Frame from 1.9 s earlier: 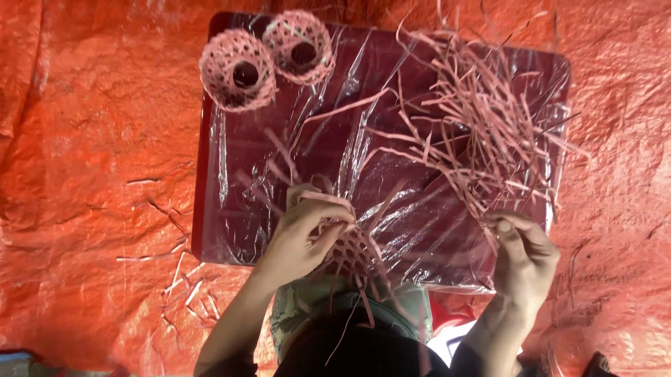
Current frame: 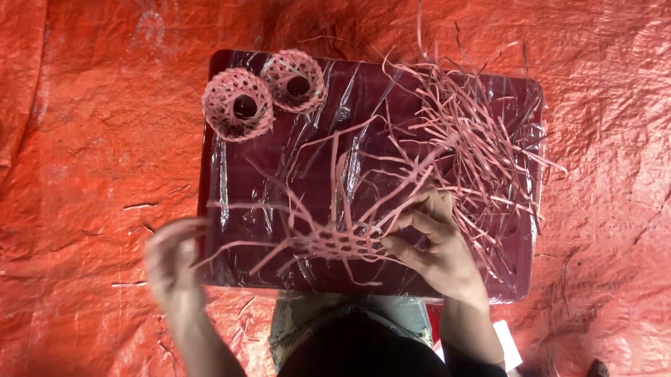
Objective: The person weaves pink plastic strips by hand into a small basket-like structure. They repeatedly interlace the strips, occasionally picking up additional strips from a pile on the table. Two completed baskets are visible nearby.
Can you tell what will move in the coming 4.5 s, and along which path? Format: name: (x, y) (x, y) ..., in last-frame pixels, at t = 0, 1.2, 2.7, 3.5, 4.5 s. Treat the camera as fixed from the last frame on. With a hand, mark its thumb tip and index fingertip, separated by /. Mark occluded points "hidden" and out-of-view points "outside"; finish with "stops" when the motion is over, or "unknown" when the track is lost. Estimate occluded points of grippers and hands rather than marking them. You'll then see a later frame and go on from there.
partly woven pink basket: (338, 242) (352, 235) (349, 239) (346, 242) (345, 251)
left hand: (210, 241)/(203, 231) (346, 235)/(351, 224) (331, 236)/(352, 231) (336, 242)/(350, 241) (343, 245)/(333, 225)
right hand: (382, 244)/(388, 233) (360, 238)/(361, 237) (358, 237)/(352, 236) (355, 238)/(353, 237) (357, 244)/(350, 235)

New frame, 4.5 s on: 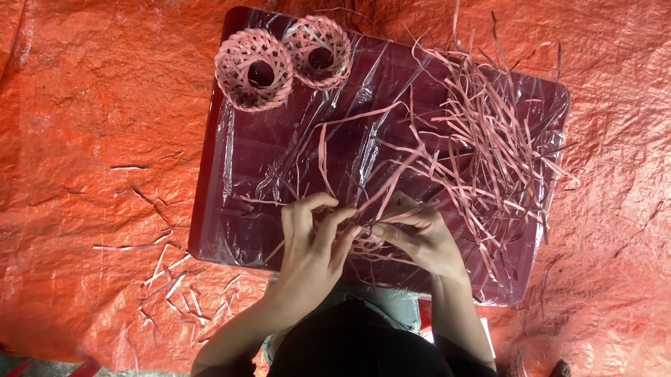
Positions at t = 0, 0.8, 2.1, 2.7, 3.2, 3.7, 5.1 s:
partly woven pink basket: (363, 239) (362, 239) (357, 241) (356, 251) (357, 259) (358, 254) (380, 253)
left hand: (361, 233)/(353, 211) (354, 237)/(353, 204) (335, 221)/(338, 222) (325, 226)/(334, 211) (348, 243)/(353, 241) (345, 227)/(345, 229) (392, 258)/(382, 235)
right hand: (376, 232)/(368, 223) (373, 232)/(369, 232) (380, 234)/(378, 242) (393, 239)/(390, 243) (396, 245)/(393, 246) (393, 240)/(393, 245) (405, 257)/(399, 247)

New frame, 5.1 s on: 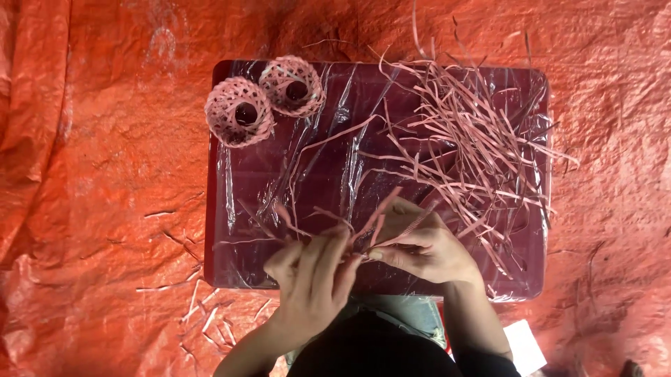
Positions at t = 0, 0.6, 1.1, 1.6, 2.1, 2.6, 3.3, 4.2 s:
left hand: (363, 259)/(349, 239) (357, 250)/(357, 243) (358, 255)/(360, 232) (352, 253)/(351, 248) (369, 264)/(332, 223) (352, 258)/(357, 254) (354, 249)/(356, 248) (375, 278)/(347, 247)
right hand: (375, 258)/(368, 248) (372, 256)/(364, 246) (370, 261)/(361, 251) (360, 266)/(357, 263) (361, 252)/(358, 251) (359, 247)/(355, 254) (348, 242)/(343, 238) (350, 240)/(343, 239)

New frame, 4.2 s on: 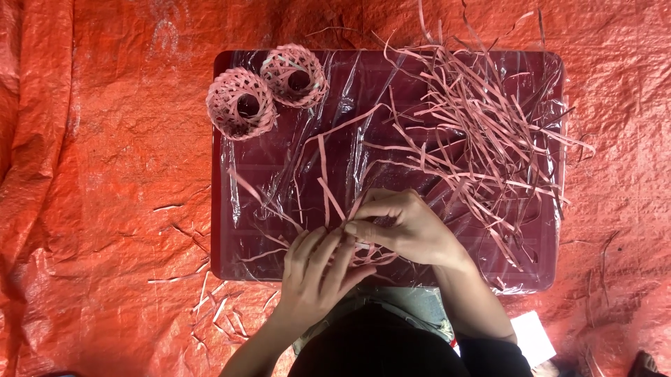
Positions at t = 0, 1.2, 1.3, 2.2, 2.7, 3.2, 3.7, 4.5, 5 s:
partly woven pink basket: (354, 249) (353, 258) (353, 259) (347, 260) (345, 247) (345, 244) (346, 243) (330, 235) (332, 234)
left hand: (379, 269)/(349, 238) (336, 235)/(331, 208) (340, 236)/(340, 215) (329, 220)/(337, 218) (319, 221)/(317, 210) (314, 220)/(310, 211) (323, 220)/(320, 207) (301, 211)/(296, 204) (301, 212)/(296, 205)
right hand: (352, 231)/(345, 230) (361, 245)/(352, 238) (361, 247)/(350, 239) (382, 216)/(386, 187) (537, 177)/(536, 166) (496, 172)/(496, 162) (578, 173)/(589, 167) (489, 177)/(482, 163) (419, 195)/(418, 179)

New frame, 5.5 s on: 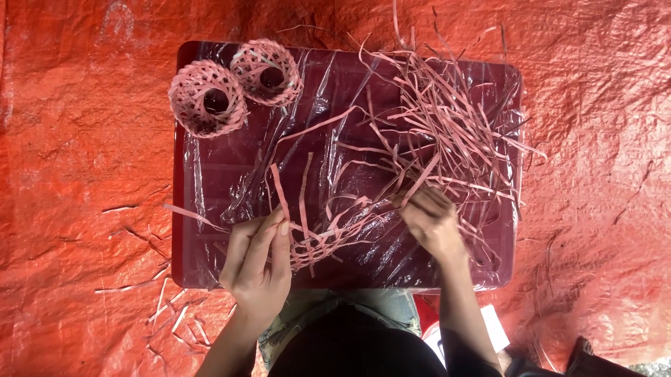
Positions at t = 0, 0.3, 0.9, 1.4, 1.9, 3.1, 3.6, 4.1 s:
partly woven pink basket: (315, 245) (315, 251) (320, 255) (323, 256) (327, 252) stops
pink plastic strip: hidden hidden (460, 114) (450, 103) (463, 176) (491, 229) hidden hidden
left hand: (282, 224)/(276, 217) (285, 228)/(280, 221) (294, 233)/(290, 221) (296, 235)/(294, 222) (299, 231)/(296, 218) (300, 225)/(297, 211) (291, 224)/(288, 213) (295, 223)/(292, 214)
right hand: (408, 202)/(400, 211) (395, 194)/(388, 181) (477, 169)/(475, 156) (465, 163)/(462, 149) (486, 185)/(477, 167) (427, 246)/(432, 236) (427, 206)/(421, 204) (397, 163)/(395, 153)

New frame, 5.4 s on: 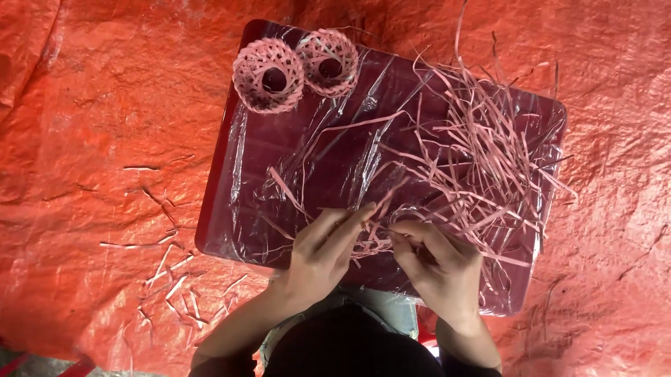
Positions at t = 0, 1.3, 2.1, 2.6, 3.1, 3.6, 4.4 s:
partly woven pink basket: (359, 241) (369, 247) (367, 254) (371, 252) (376, 254) (372, 255) (381, 251)
pink plastic strip: (461, 249) (457, 245) (454, 243) (450, 244) (435, 243) hidden hidden
left hand: (357, 223)/(363, 210) (367, 235)/(383, 233) (360, 222)/(384, 227) (363, 227)/(391, 231) (372, 237)/(391, 234) (374, 238)/(387, 228) (375, 260)/(389, 242)
right hand: (397, 235)/(397, 230) (396, 233)/(390, 234) (386, 240)/(386, 240) (391, 236)/(384, 238) (383, 249)/(382, 236) (376, 241)/(376, 236) (389, 231)/(389, 237)

